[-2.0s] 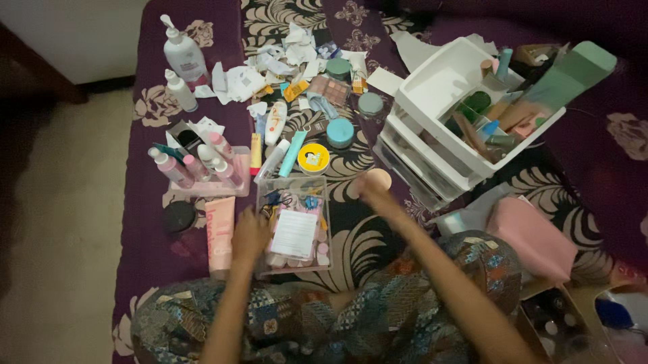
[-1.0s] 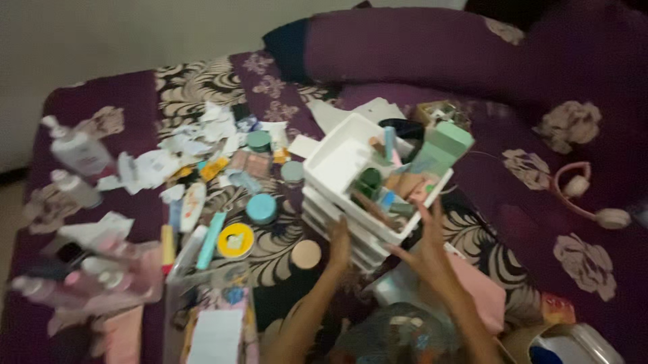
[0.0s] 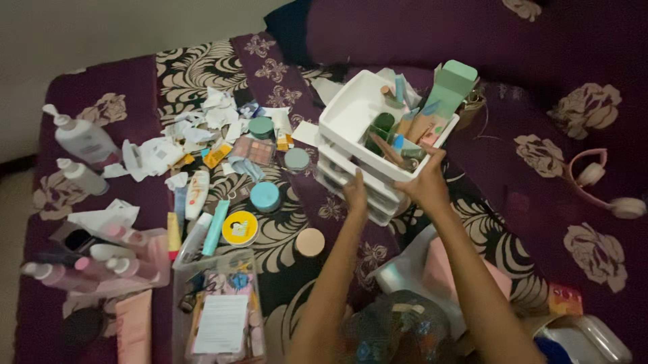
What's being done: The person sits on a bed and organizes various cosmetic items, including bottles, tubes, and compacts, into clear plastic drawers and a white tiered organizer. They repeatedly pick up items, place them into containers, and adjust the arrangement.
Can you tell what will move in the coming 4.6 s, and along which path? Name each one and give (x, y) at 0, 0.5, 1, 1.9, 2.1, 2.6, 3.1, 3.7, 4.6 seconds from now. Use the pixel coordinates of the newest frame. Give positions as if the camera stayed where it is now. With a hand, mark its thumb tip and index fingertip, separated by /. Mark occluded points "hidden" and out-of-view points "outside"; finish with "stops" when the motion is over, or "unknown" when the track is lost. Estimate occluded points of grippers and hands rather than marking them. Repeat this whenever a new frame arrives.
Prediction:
round peach-lidded jar: (310, 242) (310, 242) hidden hidden hidden (310, 231) (301, 189) (292, 189) (292, 189)
white tiered organizer: (381, 145) (378, 150) (382, 144) (393, 150) stops
clear drawer with white jar and packets: (354, 189) (351, 190) (340, 199) (324, 232) (299, 226) (233, 241) (285, 264) (313, 265) (296, 264)
left hand: (358, 173)/(363, 181) (352, 177)/(350, 185) (330, 206)/(326, 209) (291, 244)/(293, 245) (266, 244)/(271, 246) (200, 268)/(207, 266) (247, 269)/(246, 273) (280, 259)/(270, 266) (258, 272)/(259, 270)
right hand: (394, 185)/(427, 153) (390, 189)/(422, 153) (395, 186)/(430, 150) (404, 191)/(447, 152) (388, 211)/(434, 189) (309, 243)/(318, 218) (305, 202)/(306, 184) (325, 229)/(320, 236) (323, 226)/(318, 230)

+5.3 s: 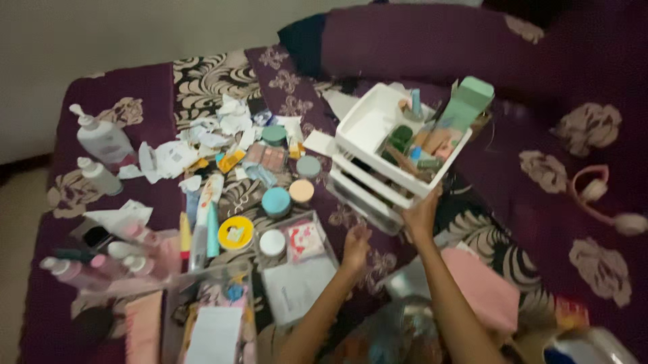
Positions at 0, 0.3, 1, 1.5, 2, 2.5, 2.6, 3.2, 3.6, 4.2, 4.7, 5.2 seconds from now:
clear plastic drawer: (211, 318) (211, 318) (211, 318) (211, 318) (211, 318) (211, 318) (211, 318) (211, 318) (211, 318) (211, 318) (211, 318) (224, 327)
clear drawer with hair accessories: (364, 202) (368, 207) (373, 222) (373, 225) (370, 221) (370, 224) (369, 228) (375, 245) (371, 247) (371, 239) (367, 255) (383, 267)
small white tag: hidden hidden hidden hidden hidden hidden hidden hidden hidden hidden (462, 210) (474, 215)
left hand: (368, 226)/(366, 228) (376, 205)/(374, 208) (377, 239)/(377, 244) (375, 245)/(371, 243) (366, 241)/(360, 243) (367, 245)/(367, 249) (361, 247)/(360, 255) (364, 268)/(356, 271) (360, 263)/(350, 262) (373, 275)/(341, 255) (345, 284)/(331, 252) (248, 313)/(243, 296)
right hand: (397, 202)/(427, 178) (407, 200)/(428, 178) (411, 196)/(430, 171) (411, 196)/(429, 175) (407, 198)/(424, 187) (412, 195)/(429, 172) (414, 196)/(431, 172) (416, 196)/(433, 172) (444, 220)/(460, 204) (453, 296)/(456, 279) (458, 250)/(471, 234) (360, 259)/(363, 252)

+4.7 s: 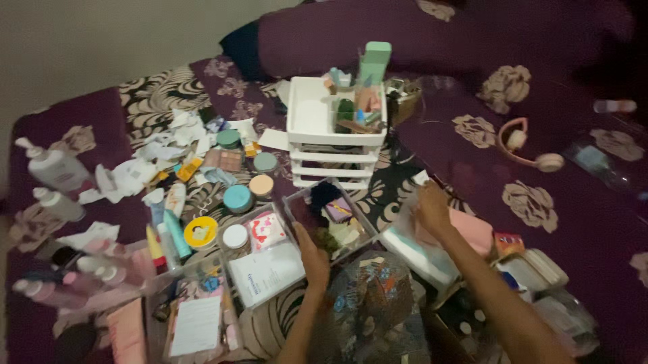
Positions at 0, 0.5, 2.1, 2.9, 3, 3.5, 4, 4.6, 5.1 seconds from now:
clear plastic drawer: (192, 311) (215, 300) (217, 291) (204, 298) (204, 297) (199, 307) (198, 305) (201, 304) (183, 301)
clear drawer with hair accessories: (330, 219) (343, 229) hidden (313, 226) stops
left hand: (316, 250)/(299, 222) (227, 282)/(221, 268) (199, 325)/(191, 332) (166, 297)/(164, 306) (158, 297)/(158, 307) (174, 304)/(155, 294) (174, 303)/(156, 304) (159, 307)/(153, 309) (127, 311)/(128, 302)
right hand: (411, 207)/(421, 191) (325, 224)/(327, 219) (239, 319)/(247, 307) (235, 300)/(232, 285) (237, 299)/(240, 288) (231, 305)/(228, 296) (228, 338)/(220, 324) (231, 315)/(236, 306) (235, 283)/(240, 260)

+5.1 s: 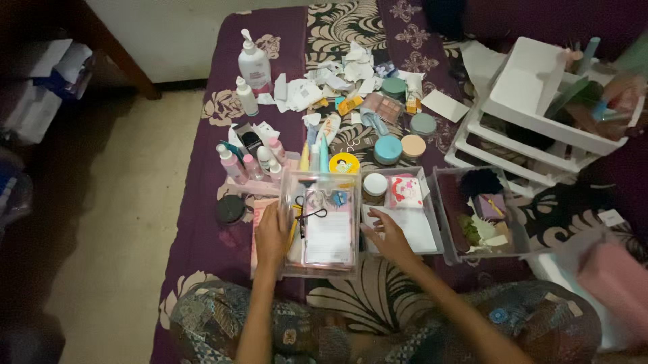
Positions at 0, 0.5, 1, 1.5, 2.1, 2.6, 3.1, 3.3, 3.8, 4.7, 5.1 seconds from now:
clear plastic drawer: (320, 222) (327, 219) (332, 222) (339, 213) (395, 86) (383, 82) (379, 82) (386, 55) (340, 216) (326, 236) (326, 236)
left hand: (282, 210)/(283, 203) (287, 205)/(286, 201) (283, 204)/(285, 202) (276, 204)/(286, 201) (318, 275)/(314, 270) (325, 288)/(321, 272) (330, 276)/(323, 257) (332, 262)/(321, 244) (295, 199)/(275, 191) (342, 120)/(329, 94) (329, 163)/(316, 136)
right hand: (364, 228)/(372, 208) (364, 226)/(369, 201) (365, 238)/(366, 218) (373, 228)/(371, 217) (393, 115)/(421, 98) (386, 122)/(413, 98) (401, 121)/(406, 87) (401, 109)/(427, 78) (381, 212)/(384, 200) (369, 236)/(364, 225) (369, 234)/(363, 226)

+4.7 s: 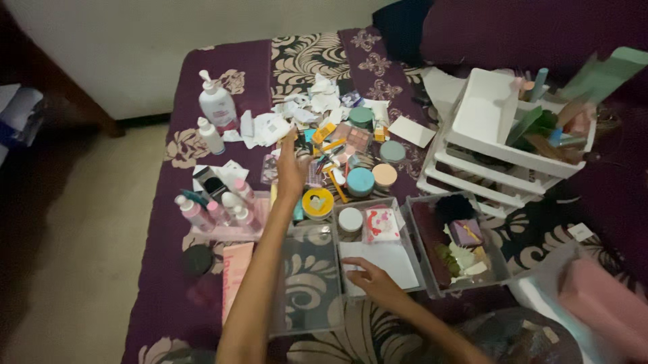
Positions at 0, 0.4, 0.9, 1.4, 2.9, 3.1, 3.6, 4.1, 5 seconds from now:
clear plastic drawer: (304, 279) (304, 279) (305, 279) (319, 261) (310, 272) (314, 273) (312, 268) stops
light blue wiping cloth: hidden hidden hidden hidden (318, 253) (307, 250) (302, 261) (314, 242) (308, 239)
left hand: (311, 157)/(295, 132) (301, 200)/(285, 174) (290, 268)/(289, 256) (284, 272)/(281, 270) (300, 256)/(303, 268) (288, 249)/(287, 245) (280, 244)/(272, 240) (280, 249)/(282, 248) (280, 249)/(282, 251)
right hand: (349, 274)/(343, 262) (349, 272)/(342, 263) (364, 165)/(368, 161) (356, 162)/(359, 160) (324, 251)/(324, 243) (328, 249)/(324, 245) (307, 261)/(310, 254) (292, 262)/(286, 242) (287, 257)/(284, 234)

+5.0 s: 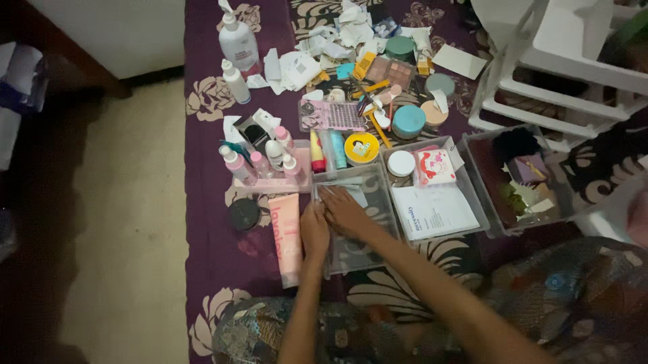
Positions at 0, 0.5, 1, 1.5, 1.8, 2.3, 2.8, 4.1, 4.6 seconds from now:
clear plastic drawer: (354, 219) (358, 221) (349, 221) (337, 188) (326, 177) (326, 175) (331, 183) (338, 194) (335, 192)
light blue wiping cloth: (346, 194) (363, 213) (359, 191) (324, 225) (338, 163) (323, 198) (320, 175) (327, 208) (331, 198)
left hand: (319, 204)/(320, 206) (320, 204)/(323, 206) (314, 205)/(314, 201) (298, 195)/(286, 176) (293, 189)/(276, 173) (289, 190)/(272, 174) (293, 197)/(282, 182) (297, 195)/(289, 183) (298, 198)/(288, 184)
right hand: (326, 213)/(321, 190) (345, 248)/(339, 221) (351, 203)/(355, 182) (323, 226)/(312, 216) (343, 173)/(338, 162) (333, 206)/(323, 191) (326, 183)/(323, 179) (344, 207)/(338, 199) (342, 204)/(341, 199)

